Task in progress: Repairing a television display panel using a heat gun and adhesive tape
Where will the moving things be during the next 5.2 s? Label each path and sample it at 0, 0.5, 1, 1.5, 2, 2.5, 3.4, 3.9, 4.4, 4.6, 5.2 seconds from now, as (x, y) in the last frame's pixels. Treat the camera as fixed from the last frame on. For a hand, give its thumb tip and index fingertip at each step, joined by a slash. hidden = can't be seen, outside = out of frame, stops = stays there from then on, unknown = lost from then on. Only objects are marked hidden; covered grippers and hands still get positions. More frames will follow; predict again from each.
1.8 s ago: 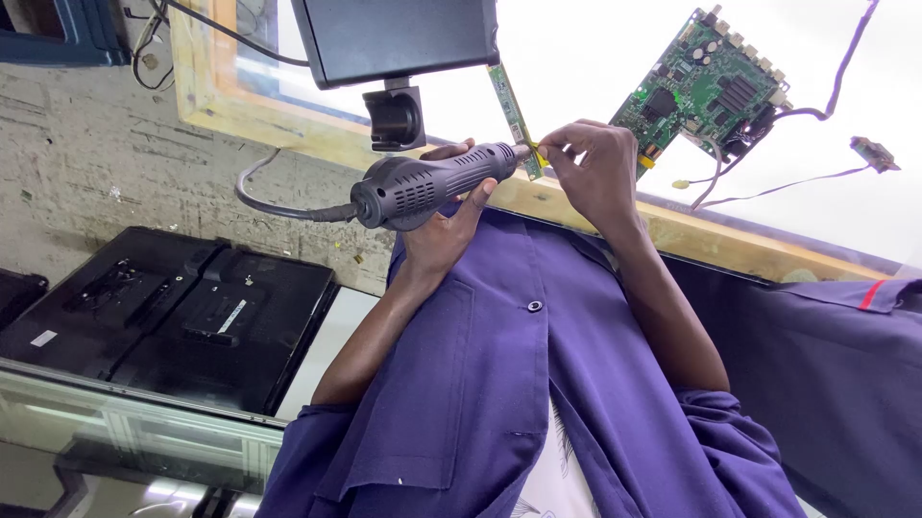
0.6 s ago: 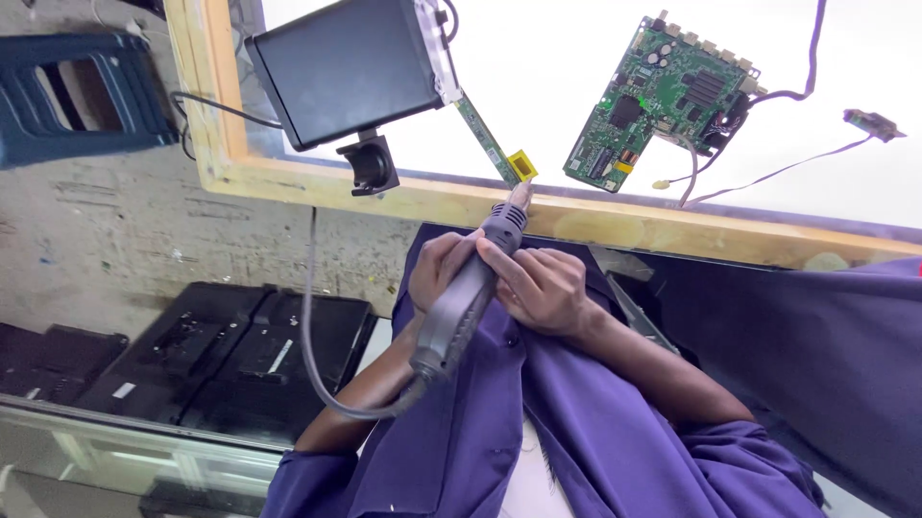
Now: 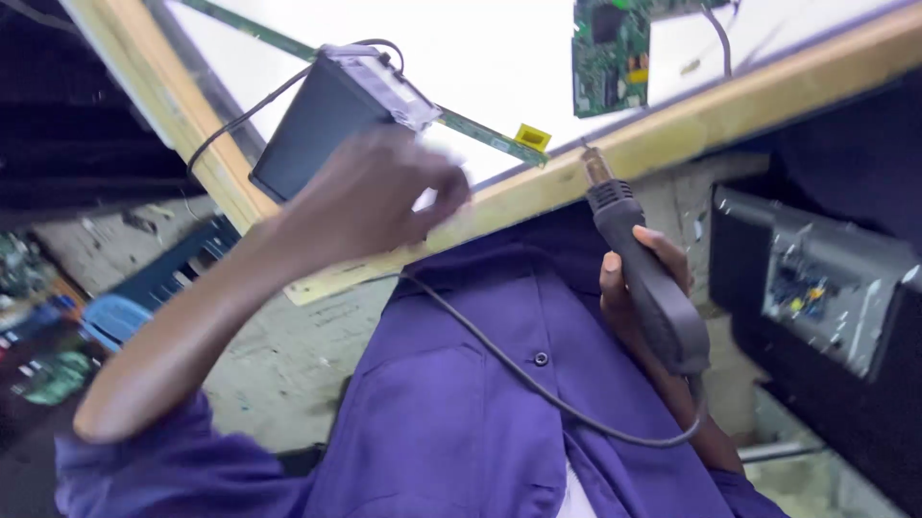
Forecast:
black heat gun: (645, 270) (599, 298) (599, 278) (595, 266) (593, 261) (593, 260) (585, 256) (581, 251) stops
left hand: (444, 188)/(449, 215) (535, 117)/(548, 122) (542, 95)/(543, 119) (553, 96)/(548, 120) (556, 96)/(551, 122) (559, 97)/(552, 123) (520, 95)/(515, 108) (525, 106)/(515, 111) (523, 112)/(514, 121) stops
right hand: (614, 258)/(639, 234) (577, 290)/(600, 266) (572, 265)/(597, 244) (569, 256)/(594, 231) (566, 252)/(593, 226) (566, 251)/(592, 225) (557, 249)/(582, 222) (554, 246)/(578, 217) stops

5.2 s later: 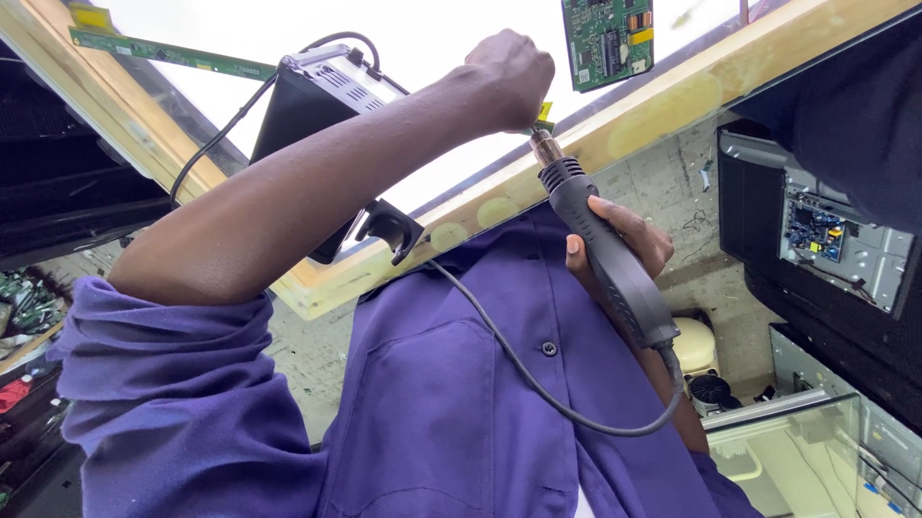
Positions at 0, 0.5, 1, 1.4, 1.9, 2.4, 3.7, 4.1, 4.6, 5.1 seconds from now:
black heat gun: (604, 243) (606, 244) (607, 245) (608, 246) (610, 247) (611, 249) (619, 255) (669, 217) (599, 163) (563, 177)
yellow film tab: (545, 111) (546, 110) (546, 109) (547, 110) (548, 109) (546, 110) (538, 100) (464, 37) (49, 110) (96, 238)
left hand: (522, 103)/(511, 105) (516, 107)/(509, 103) (518, 104)/(511, 102) (515, 109)/(508, 104) (514, 106)/(508, 104) (517, 103)/(509, 105) (508, 89)/(502, 100) (438, 43)/(440, 47) (156, 101)/(155, 123) (149, 228)/(158, 231)
right hand: (573, 237)/(597, 205) (574, 238)/(599, 205) (576, 238)/(600, 207) (569, 240)/(601, 209) (572, 242)/(604, 212) (573, 238)/(605, 210) (586, 247)/(615, 214) (637, 231)/(694, 193) (565, 188)/(627, 138) (529, 193)/(574, 140)

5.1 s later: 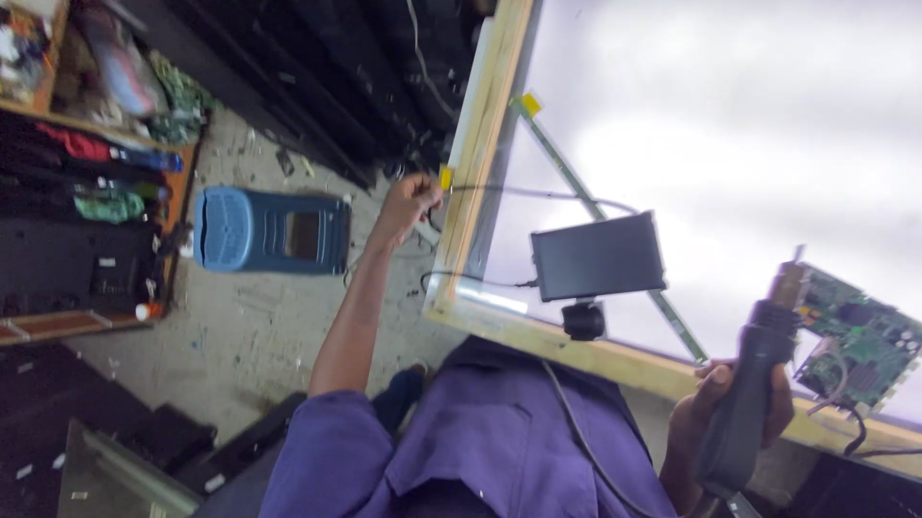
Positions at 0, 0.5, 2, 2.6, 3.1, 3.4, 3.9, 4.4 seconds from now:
black heat gun: (755, 386) (659, 423) (478, 327) (467, 357) (529, 281) (528, 252) (524, 277) (531, 300)
yellow film tab: (445, 178) (357, 166) (515, 40) (529, 34) stops
yellow film tab: (530, 104) (530, 104) (530, 104) (530, 104) (530, 104) (531, 99) (502, 112) (504, 115)
left hand: (438, 191)/(439, 197) (359, 179)/(361, 185) (510, 50)/(501, 57) (516, 40)/(514, 36) (560, 181)/(578, 171) (559, 201)/(578, 183) (537, 227)/(564, 206) (550, 247)/(585, 224)
right hand: (727, 377)/(776, 374) (674, 367)/(714, 381) (461, 313)/(482, 336) (471, 335)/(488, 365) (523, 245)/(546, 264) (510, 218)/(546, 231) (511, 238)/(536, 264) (532, 271)/(553, 299)

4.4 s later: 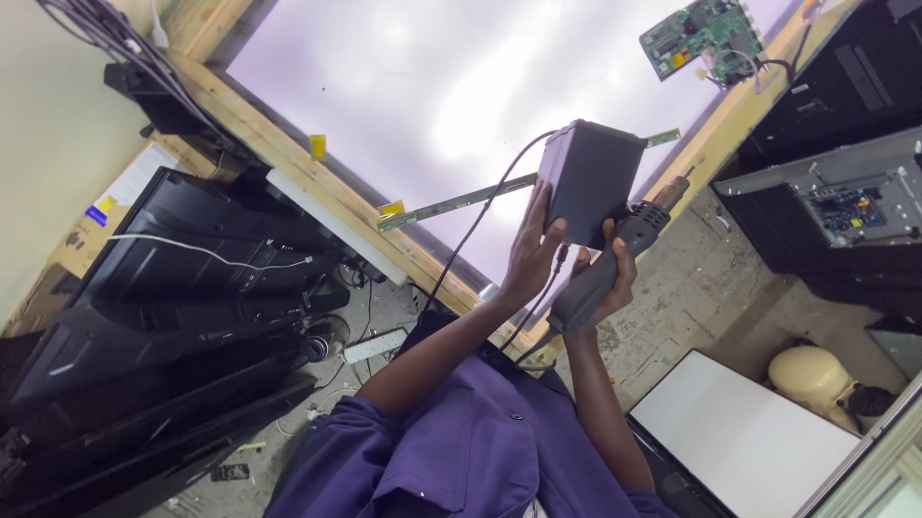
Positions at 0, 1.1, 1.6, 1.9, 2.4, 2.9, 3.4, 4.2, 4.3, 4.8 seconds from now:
black heat gun: (612, 262) (527, 294) (554, 286) (620, 321) (453, 357) (432, 312) (420, 292) stops
black hot air station box: (591, 184) (482, 230) (494, 231) stops
left hand: (565, 223)/(548, 183) (462, 285)/(436, 250) (420, 266)/(416, 246) (377, 215)/(387, 195) (380, 214)/(398, 202) (402, 208)/(401, 199) stops
right hand: (585, 249)/(619, 242) (495, 298)/(523, 279) (529, 296)/(554, 274) (634, 304)/(583, 323) (433, 360)/(460, 332) (414, 309)/(438, 288) (402, 291)/(431, 271) stops

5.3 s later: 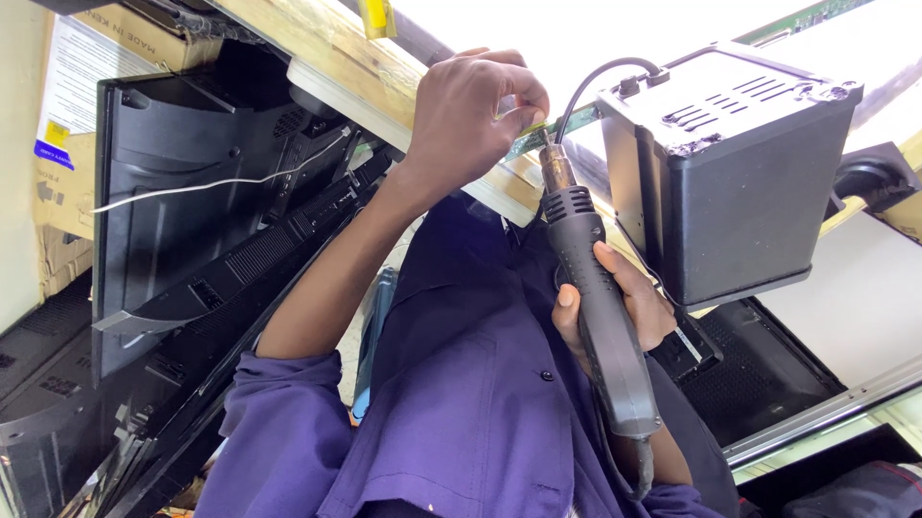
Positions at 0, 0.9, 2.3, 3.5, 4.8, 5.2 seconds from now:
left hand: (539, 110)/(543, 117) (535, 109)/(541, 121) (546, 113)/(548, 80) (547, 116)/(525, 68) (549, 121)/(522, 73) (550, 121)/(518, 73)

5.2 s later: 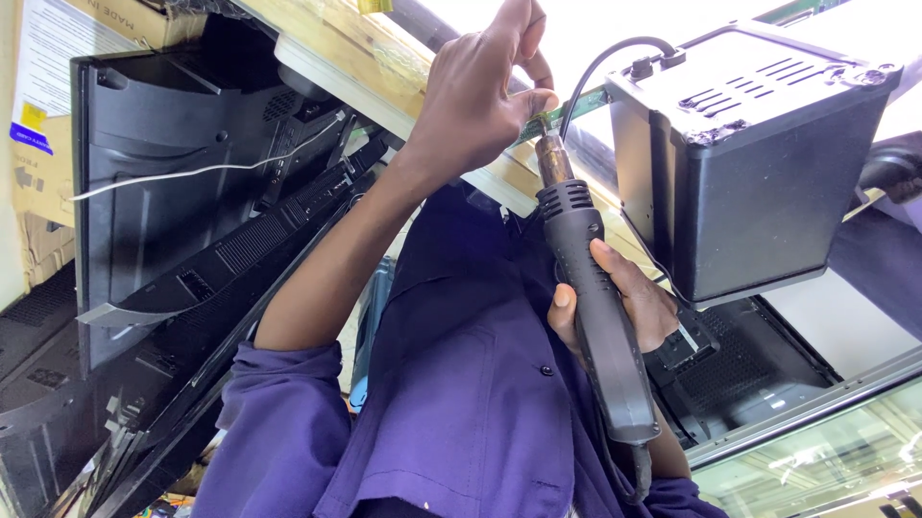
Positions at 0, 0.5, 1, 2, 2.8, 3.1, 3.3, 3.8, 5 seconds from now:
black heat gun: (591, 288) (589, 290) (585, 292) (585, 293) (582, 289) (581, 289) (580, 290) (578, 291) (571, 293)
yellow film tab: (543, 115) (542, 116) (539, 117) (535, 112) (533, 116) (532, 116) (530, 117) stops
left hand: (557, 107)/(526, 55) (555, 104)/(531, 46) (554, 105)/(522, 54) (544, 91)/(534, 88) (544, 92)/(539, 97) (544, 93)/(538, 97) (541, 93)/(536, 98) (541, 98)/(538, 100) (541, 101)/(533, 101)
right hand: (565, 287)/(610, 242) (563, 288)/(607, 246) (560, 292)/(600, 251) (560, 292)/(600, 251) (556, 290)/(597, 247) (555, 290)/(594, 249) (553, 292)/(594, 247) (551, 295)/(593, 250) (546, 294)/(584, 253)

